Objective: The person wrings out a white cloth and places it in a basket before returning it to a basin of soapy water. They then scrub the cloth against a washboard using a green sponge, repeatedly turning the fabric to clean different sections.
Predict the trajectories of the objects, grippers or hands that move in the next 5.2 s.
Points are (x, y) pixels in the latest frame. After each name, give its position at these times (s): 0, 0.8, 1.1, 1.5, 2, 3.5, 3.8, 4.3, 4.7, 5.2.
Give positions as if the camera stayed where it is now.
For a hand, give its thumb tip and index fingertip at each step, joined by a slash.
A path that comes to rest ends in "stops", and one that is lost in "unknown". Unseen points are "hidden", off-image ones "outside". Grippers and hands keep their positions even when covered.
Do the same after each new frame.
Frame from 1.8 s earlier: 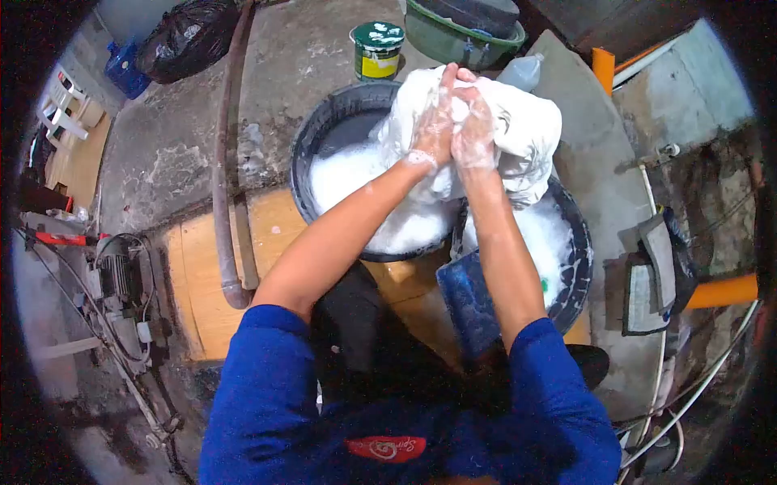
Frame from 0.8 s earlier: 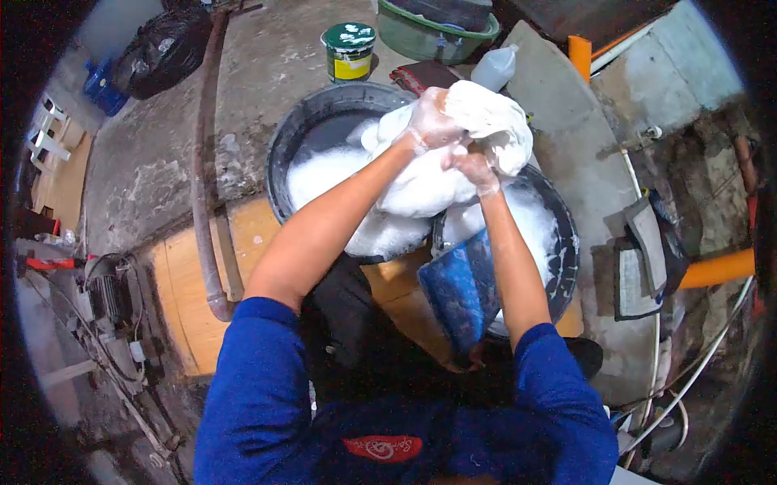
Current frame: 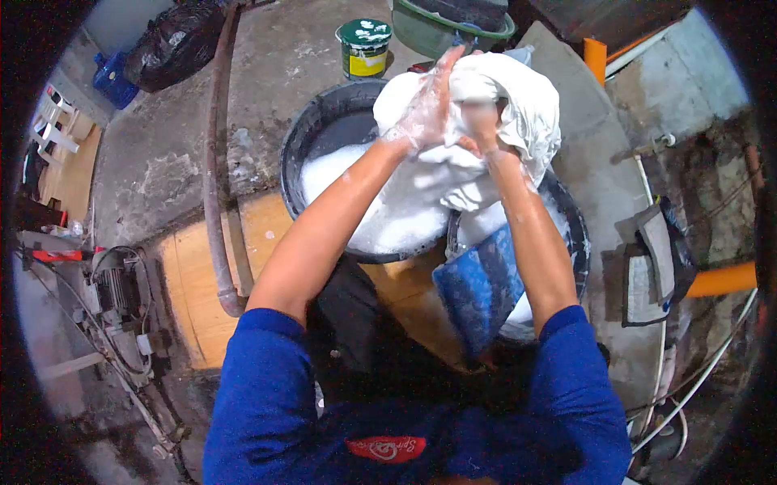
white cloth: (486, 115) (471, 110) (470, 111) (494, 113) (498, 109) (566, 118) (581, 141) (579, 203) (586, 222) (603, 250)
left hand: (481, 141)/(460, 51) (409, 69)/(421, 65) (427, 62)/(437, 66) (438, 62)/(456, 58) (452, 104)/(445, 84) (457, 109)/(452, 74) (439, 85)/(438, 73) (433, 81)/(432, 72) (429, 79)/(424, 71) (419, 81)/(412, 80)
right hand: (453, 95)/(464, 64) (426, 104)/(433, 81) (459, 107)/(466, 84) (492, 104)/(497, 81) (465, 121)/(472, 101) unknown

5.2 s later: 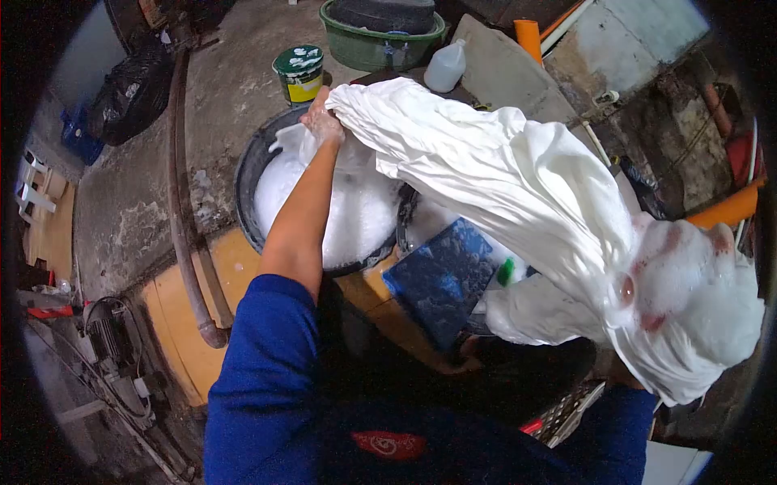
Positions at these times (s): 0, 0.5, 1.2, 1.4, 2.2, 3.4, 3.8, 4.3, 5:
white cloth: (552, 218) (563, 211) (428, 192) (409, 191) (399, 176) (398, 163) (394, 160) (389, 162) (648, 241)
left hand: (337, 97)/(332, 98) (334, 117)/(331, 110) (413, 148)/(411, 135) (399, 150)/(402, 131) (358, 134)/(357, 125) (340, 115)/(333, 109) (340, 114)/(332, 110) (338, 115)/(333, 111) (359, 130)/(369, 106)

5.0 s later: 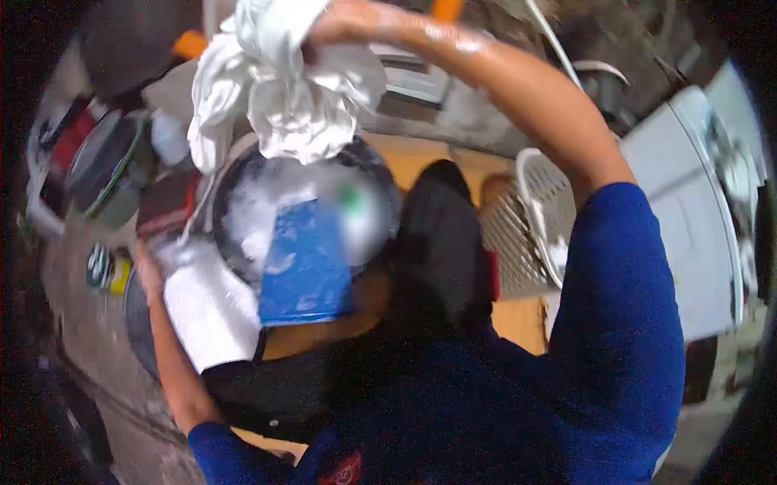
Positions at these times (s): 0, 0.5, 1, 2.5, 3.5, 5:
white cloth: (282, 73) (600, 123) (568, 231) (554, 227) stops
blue plastic washboard: (306, 267) (306, 267) (306, 267) (306, 255) (329, 116) (330, 116)
left hand: (156, 260)/(143, 240) (174, 259)/(173, 262) (197, 252)/(198, 264) (272, 278)/(265, 285) (330, 245)/(330, 227) (307, 227)/(302, 223)
right hand: (298, 70)/(277, 53) (606, 125)/(597, 101) (564, 253)/(563, 242) (542, 210)/(545, 202) (376, 92)/(373, 88) (372, 95)/(368, 89)

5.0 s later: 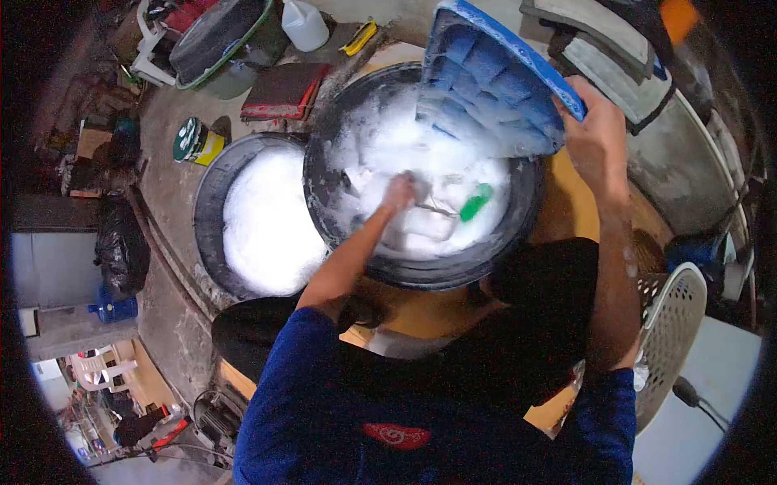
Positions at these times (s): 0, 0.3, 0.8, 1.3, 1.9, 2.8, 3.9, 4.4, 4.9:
white cloth: (427, 216) (427, 216) (416, 200) (411, 198) (437, 189) (431, 197) (207, 100) (108, 113) (94, 201)
blue plastic washboard: (492, 85) (490, 87) (478, 88) (494, 88) (494, 84) (486, 85) (512, 104) (521, 112) (512, 108)
left hand: (417, 193)/(415, 184) (379, 188)/(371, 181) (424, 214)/(417, 203) (403, 187)/(397, 186) (442, 196)/(439, 184) (426, 204)/(438, 207) (96, 124)/(110, 99) unknown
right hand: (562, 101)/(560, 86) (561, 98)/(562, 93) (550, 101)/(545, 84) (569, 101)/(572, 97) (567, 98)/(566, 88) (573, 107)/(569, 86) (611, 104)/(616, 91) (613, 113)/(616, 91) (599, 101)/(604, 81)

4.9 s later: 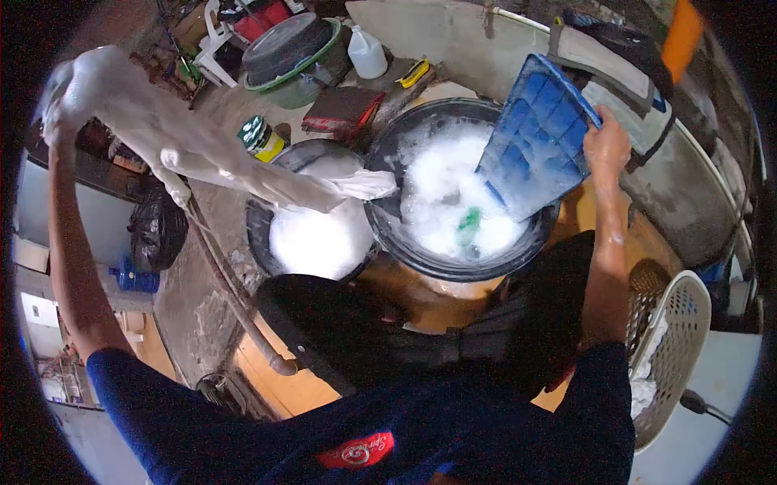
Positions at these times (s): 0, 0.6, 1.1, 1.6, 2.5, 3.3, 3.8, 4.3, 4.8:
white cloth: (188, 139) (274, 156) (294, 184) (276, 193) (270, 193) (331, 135) (400, 188) (419, 189) (410, 179)
blue plastic washboard: (537, 137) (527, 132) (476, 124) (404, 187) (424, 235) stops
left hand: (76, 101)/(81, 91) (226, 142)/(211, 138) (275, 180)/(270, 191) (258, 190)/(244, 192) (254, 191)/(234, 191) (327, 173)/(301, 143) (397, 214)/(381, 174) (388, 210)/(392, 177) (370, 171)/(372, 165)
right hand: (592, 122)/(596, 107) (574, 114)/(574, 96) (481, 90)/(460, 75) (338, 233)/(346, 231) (342, 170)/(348, 160) (356, 142)/(343, 135) (431, 171)/(415, 168) (463, 175)/(445, 171) (418, 179)/(437, 172)

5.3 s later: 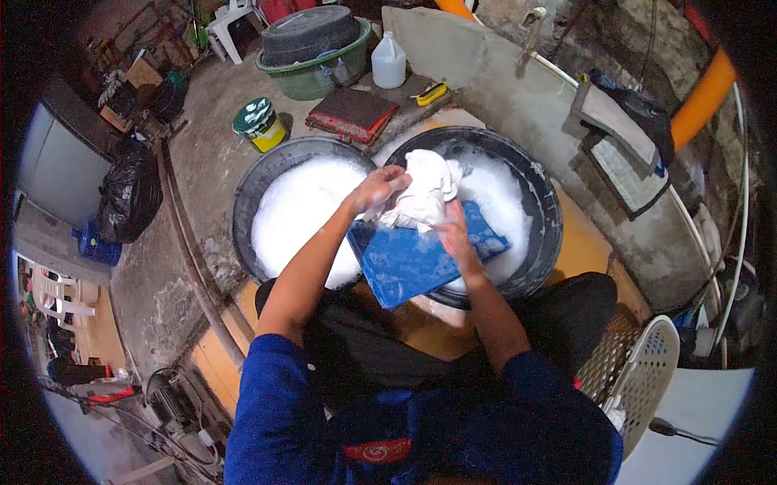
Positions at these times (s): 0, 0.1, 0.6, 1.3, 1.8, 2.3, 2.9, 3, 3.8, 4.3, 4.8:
white cloth: (421, 190) (421, 191) (421, 220) (403, 228) (403, 233) (416, 216) (426, 213) (418, 205) (432, 234) (422, 234) (393, 194)
left hand: (411, 180)/(406, 181) (418, 196)/(407, 181) (408, 215)/(397, 218) (391, 204)/(378, 186) (392, 239)/(395, 205) (404, 226)/(396, 201) (413, 230)/(415, 205) (400, 208)/(397, 184) (414, 234)/(425, 206) (407, 226)/(414, 204) (354, 153)/(347, 135)
right hand: (435, 224)/(441, 190) (434, 225)/(435, 189) (438, 220)/(444, 205) (435, 231)/(427, 200) (405, 240)/(415, 207) (409, 219)/(421, 196) (428, 238)/(431, 213) (424, 230)/(432, 200) (437, 234)/(437, 212) (439, 254)/(431, 218) (446, 214)/(438, 208)

